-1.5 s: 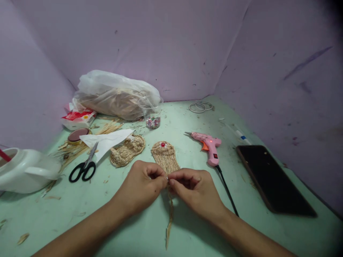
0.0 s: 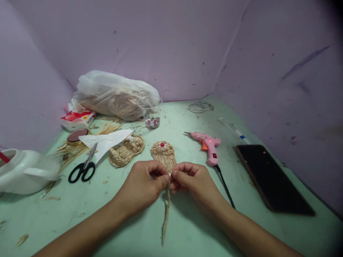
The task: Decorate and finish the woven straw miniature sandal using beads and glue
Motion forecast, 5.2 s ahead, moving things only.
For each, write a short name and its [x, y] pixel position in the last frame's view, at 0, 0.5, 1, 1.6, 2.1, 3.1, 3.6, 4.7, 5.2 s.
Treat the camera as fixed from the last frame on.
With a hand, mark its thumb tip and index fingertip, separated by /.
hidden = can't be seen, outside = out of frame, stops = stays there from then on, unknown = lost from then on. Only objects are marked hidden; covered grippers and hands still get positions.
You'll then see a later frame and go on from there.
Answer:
twisted straw cord: [167, 209] [162, 209] [161, 212] [154, 214] [157, 209] [178, 207] [193, 218] [179, 202] [184, 205]
left hand: [168, 177]/[169, 182] [166, 176]/[169, 184] [167, 176]/[167, 183] [164, 178]/[166, 187] [164, 178]/[168, 185] [167, 173]/[168, 180] [164, 174]/[167, 179] [171, 172]/[169, 173] [175, 174]/[170, 175]
right hand: [169, 174]/[172, 174] [168, 177]/[170, 177] [167, 176]/[170, 178] [170, 180]/[167, 185] [169, 178]/[168, 180] [166, 177]/[168, 164] [165, 179]/[168, 182] [167, 174]/[167, 179] [165, 177]/[171, 179]

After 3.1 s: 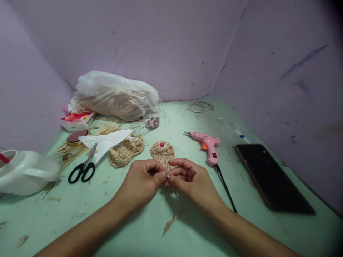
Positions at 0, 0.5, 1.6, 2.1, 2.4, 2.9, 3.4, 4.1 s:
twisted straw cord: [177, 207] [193, 218] [178, 201] [183, 205] [165, 202] [150, 210] [154, 212] [156, 214]
left hand: [167, 173]/[167, 180] [164, 174]/[167, 179] [170, 172]/[168, 173] [174, 174]/[170, 175] [171, 170]/[169, 182] [172, 174]/[167, 181] [173, 177]/[168, 181] [173, 177]/[167, 179]
right hand: [165, 177]/[168, 164] [164, 179]/[168, 182] [166, 174]/[166, 179] [165, 177]/[171, 178] [168, 171]/[167, 167] [169, 170]/[168, 171] [168, 175]/[169, 176] [168, 175]/[168, 177]

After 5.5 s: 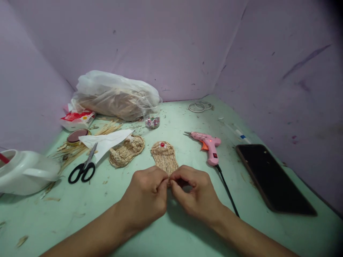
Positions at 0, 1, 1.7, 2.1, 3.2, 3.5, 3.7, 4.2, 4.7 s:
twisted straw cord: hidden [156, 198] [130, 223] [132, 219] [130, 208] [127, 200] [130, 202] [134, 202] [127, 214]
left hand: [166, 179]/[171, 186] [172, 182]/[171, 188] [160, 186]/[158, 194] [161, 183]/[157, 191] [159, 202]/[158, 200] [158, 185]/[157, 186] [159, 178]/[157, 180] [163, 177]/[160, 181] [165, 195]/[164, 197]
right hand: [174, 181]/[170, 187] [177, 175]/[174, 178] [169, 180]/[169, 182] [169, 179]/[167, 173] [172, 187]/[171, 195] [177, 176]/[179, 184] [181, 186]/[185, 191] [178, 169]/[174, 170] [171, 190]/[173, 195]

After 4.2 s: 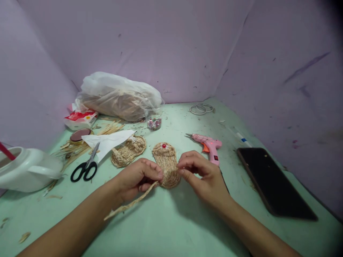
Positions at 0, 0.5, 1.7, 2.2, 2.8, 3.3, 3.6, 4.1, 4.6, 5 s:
twisted straw cord: [136, 201] [130, 213] [125, 215] [147, 208] [153, 213] [156, 207] [155, 191] [172, 175] [156, 181] [164, 180]
left hand: [165, 178]/[162, 181] [166, 195]/[166, 197] [172, 193]/[167, 198] [171, 186]/[165, 190] [177, 190]/[166, 195] [171, 177]/[165, 185] [171, 176]/[168, 186] [167, 186]/[162, 188] [166, 172]/[162, 179] [169, 175]/[169, 182]
right hand: [179, 170]/[175, 170] [173, 191]/[174, 195] [175, 179]/[186, 195] [178, 167]/[175, 169] [175, 174]/[184, 193] [173, 169]/[176, 179] [180, 159]/[182, 168] [182, 160]/[184, 170] [186, 154]/[180, 153] [175, 167]/[171, 167]

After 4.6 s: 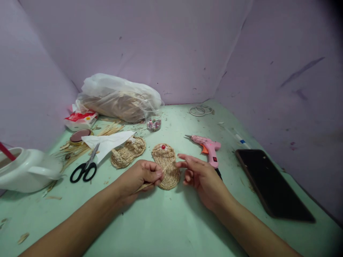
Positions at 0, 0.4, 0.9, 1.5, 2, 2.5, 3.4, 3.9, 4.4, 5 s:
twisted straw cord: [154, 183] [163, 181] [171, 176] [176, 200] [165, 184] [171, 175] [180, 161] [180, 162] [176, 166] [174, 174]
black-handled scissors: [87, 166] [87, 166] [87, 166] [87, 166] [87, 166] [77, 168] [85, 127] [66, 134] [110, 162] [155, 183]
white tissue sheet: [108, 142] [108, 142] [108, 142] [108, 142] [108, 142] [108, 142] [105, 134] [101, 137] [100, 145] [100, 145]
left hand: [165, 173]/[160, 180] [167, 176]/[168, 183] [171, 180]/[170, 185] [170, 170]/[165, 177] [168, 169]/[158, 177] [84, 159]/[83, 162] [87, 140]/[80, 125] [69, 134]/[74, 134] [118, 162]/[124, 155] [148, 197]/[156, 170]
right hand: [184, 155]/[179, 155] [173, 168]/[169, 169] [171, 170]/[169, 174] [164, 187]/[167, 191] [163, 187]/[161, 189] [169, 176]/[170, 178] [179, 163]/[178, 165] [178, 163]/[177, 165] [173, 168]/[173, 167] [171, 179]/[170, 175]

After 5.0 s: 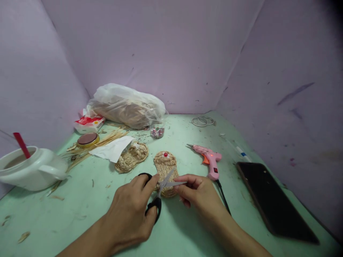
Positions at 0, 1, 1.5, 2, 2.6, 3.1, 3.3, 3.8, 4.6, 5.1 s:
twisted straw cord: [176, 182] [177, 181] [186, 192] [184, 193] [172, 183] [169, 181] [168, 188] [168, 183] [166, 191] [168, 181]
black-handled scissors: [157, 190] [158, 191] [89, 144] [96, 158] [90, 163] stops
left hand: [150, 204]/[159, 177] [149, 207]/[163, 184] [92, 153]/[89, 145] [100, 153]/[98, 164] [158, 178]/[163, 180] [163, 189]/[164, 186] [163, 187]/[167, 192] [162, 185]/[164, 187] [154, 189]/[151, 199] [155, 182]/[152, 190]
right hand: [173, 187]/[172, 183] [171, 186]/[172, 189] [175, 178]/[174, 177] [174, 180]/[174, 176] [171, 186]/[171, 197] [175, 184]/[174, 191] [174, 190]/[171, 196] [171, 190]/[173, 185] [172, 191]/[168, 192] [182, 169]/[172, 177]

